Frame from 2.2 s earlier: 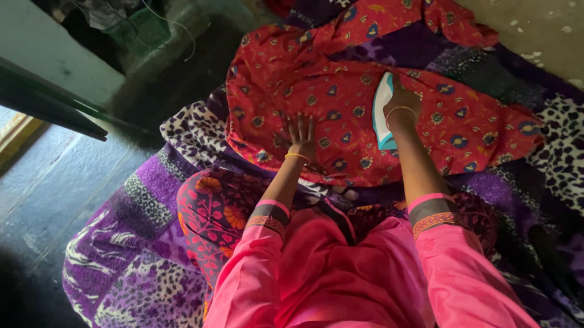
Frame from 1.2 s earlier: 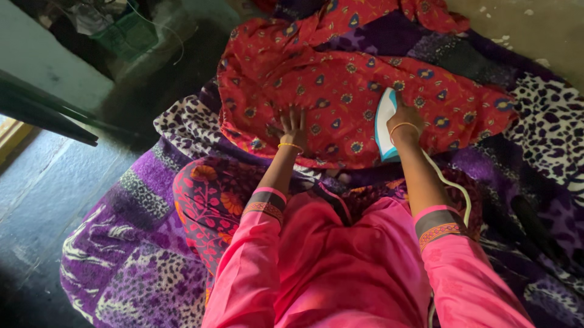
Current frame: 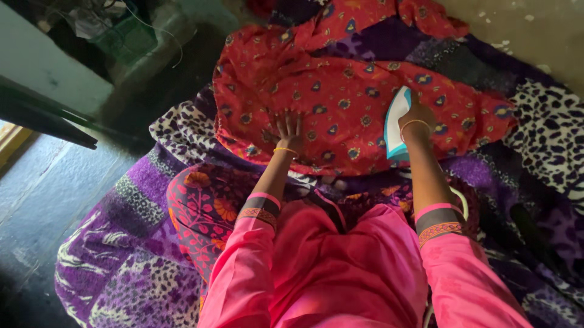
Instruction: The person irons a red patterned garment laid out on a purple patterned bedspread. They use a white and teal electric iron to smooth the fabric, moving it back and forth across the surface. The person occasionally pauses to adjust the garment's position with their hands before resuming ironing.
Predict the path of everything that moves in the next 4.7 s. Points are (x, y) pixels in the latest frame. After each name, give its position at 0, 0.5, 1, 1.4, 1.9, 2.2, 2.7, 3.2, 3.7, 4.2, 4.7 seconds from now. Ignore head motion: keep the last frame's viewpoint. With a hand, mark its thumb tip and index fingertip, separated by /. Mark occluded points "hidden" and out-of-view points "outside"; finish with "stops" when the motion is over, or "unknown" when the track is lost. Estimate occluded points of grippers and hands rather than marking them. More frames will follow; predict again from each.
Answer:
white and teal electric iron: (401, 123) (402, 127) (408, 108) (409, 104) (411, 124) (413, 126) (420, 114) (420, 116) (422, 128) (431, 118) (437, 110)
left hand: (309, 147)/(301, 112) (308, 154)/(300, 116) (309, 147)/(300, 113) (303, 140)/(301, 112) (302, 137)/(300, 113) (305, 152)/(300, 115) (305, 148)/(299, 115) (306, 153)/(299, 115) (303, 146)/(299, 114) (302, 140)/(299, 111) (306, 152)/(298, 114)
right hand: (411, 118)/(416, 90) (411, 119)/(420, 92) (416, 99)/(427, 74) (418, 98)/(430, 71) (418, 117)/(428, 86) (422, 119)/(432, 91) (427, 108)/(441, 77) (428, 113)/(441, 82) (430, 123)/(443, 92) (437, 113)/(454, 82) (445, 101)/(461, 72)

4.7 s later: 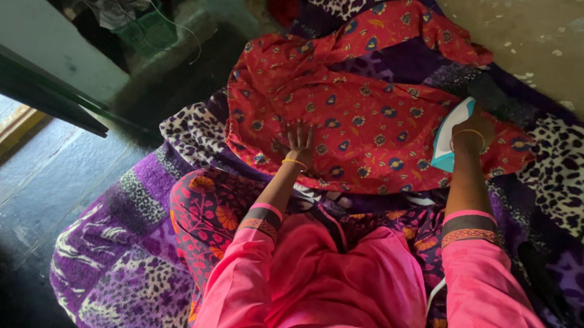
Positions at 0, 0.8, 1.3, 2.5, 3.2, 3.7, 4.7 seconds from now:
white and teal electric iron: (454, 135) (454, 150) (461, 137) (464, 151) (382, 151) (350, 153) (356, 139)
left hand: (317, 163)/(312, 124) (313, 149)/(313, 122) (310, 151)/(311, 124) (303, 155)/(310, 127) (310, 150)/(309, 124) stops
right hand: (463, 127)/(482, 100) (462, 145)/(480, 119) (468, 132)/(489, 103) (473, 147)/(492, 112) (383, 141)/(390, 116) (355, 144)/(354, 121) (364, 132)/(362, 106)

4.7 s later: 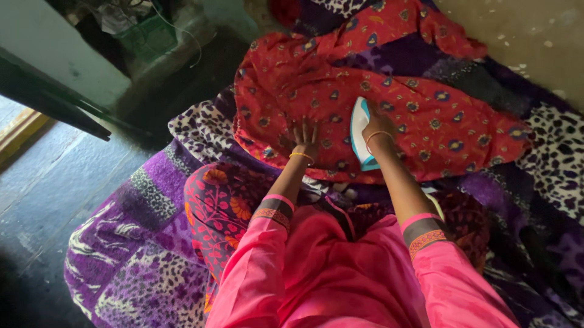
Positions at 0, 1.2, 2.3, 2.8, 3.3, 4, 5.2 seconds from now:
white and teal electric iron: (365, 133) (373, 129) (376, 137) (369, 118) (375, 137) (376, 144) (382, 168)
right hand: (373, 126)/(370, 101) (380, 123)/(382, 97) (384, 130)/(385, 104) (375, 111)/(379, 83) (382, 132)/(384, 104) (383, 137)/(386, 109) (390, 159)/(389, 133)

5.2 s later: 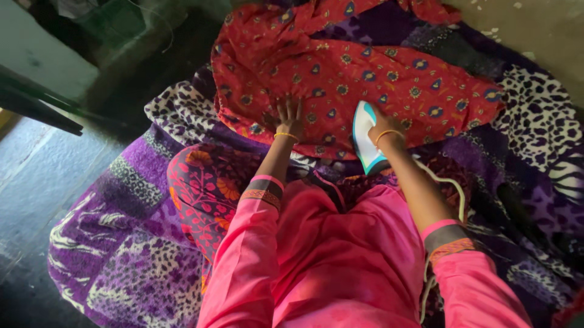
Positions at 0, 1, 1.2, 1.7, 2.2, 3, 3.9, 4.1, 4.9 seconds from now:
white and teal electric iron: (370, 138) (340, 100) (339, 91) (344, 103) (349, 118) (346, 86) (358, 115) (358, 116) (355, 96)
right hand: (377, 128)/(374, 102) (347, 90)/(342, 63) (346, 82)/(342, 56) (352, 95)/(347, 69) (357, 110)/(354, 83) (352, 77)/(353, 47) (365, 107)/(364, 80) (364, 107)/(365, 79) (361, 89)/(362, 61)

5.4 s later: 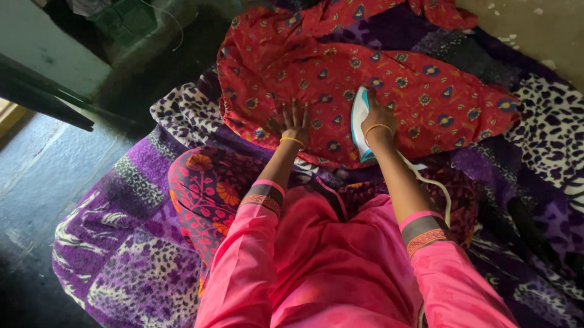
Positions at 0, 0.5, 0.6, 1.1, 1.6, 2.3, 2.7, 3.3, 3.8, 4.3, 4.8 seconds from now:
white and teal electric iron: (365, 124) (362, 121) (363, 118) (360, 114) (366, 134) (333, 126) (328, 123) (321, 104) (335, 126) (336, 115) (332, 102)
left hand: (306, 131)/(306, 102) (304, 126)/(304, 102) (306, 122)/(305, 102) (309, 128)/(304, 104) (306, 129)/(306, 104) (299, 167)/(294, 148) (306, 159)/(292, 147) (288, 145)/(286, 119) (295, 144)/(298, 114) (285, 127)/(295, 96) (291, 118)/(292, 97)
right hand: (373, 116)/(374, 87) (371, 113)/(372, 84) (371, 111)/(372, 82) (369, 105)/(368, 76) (372, 128)/(373, 99) (328, 114)/(339, 96) (319, 106)/(329, 94) (315, 88)/(326, 66) (330, 110)/(345, 92) (332, 96)/(347, 85) (330, 85)/(343, 74)

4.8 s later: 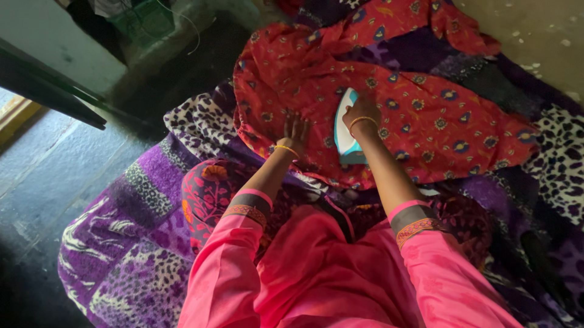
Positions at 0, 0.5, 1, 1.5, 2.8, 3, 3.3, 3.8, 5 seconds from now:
white and teal electric iron: (349, 126) (359, 156) (363, 140) (365, 115) (438, 146) (436, 137) (440, 112) (440, 119) (462, 112)
left hand: (305, 136)/(309, 116) (304, 141)/(309, 119) (306, 144)/(313, 118) (308, 158)/(309, 121) (306, 138)/(317, 118) (303, 145)/(315, 120) (309, 137)/(314, 115) (309, 137)/(318, 116) (339, 118)/(335, 98)
right hand: (349, 109)/(363, 99) (357, 141)/(373, 127) (362, 121)/(379, 108) (364, 100)/(381, 81) (436, 130)/(452, 115) (437, 122)/(454, 107) (442, 97)/(459, 82) (440, 104)/(459, 86) (465, 97)/(483, 94)

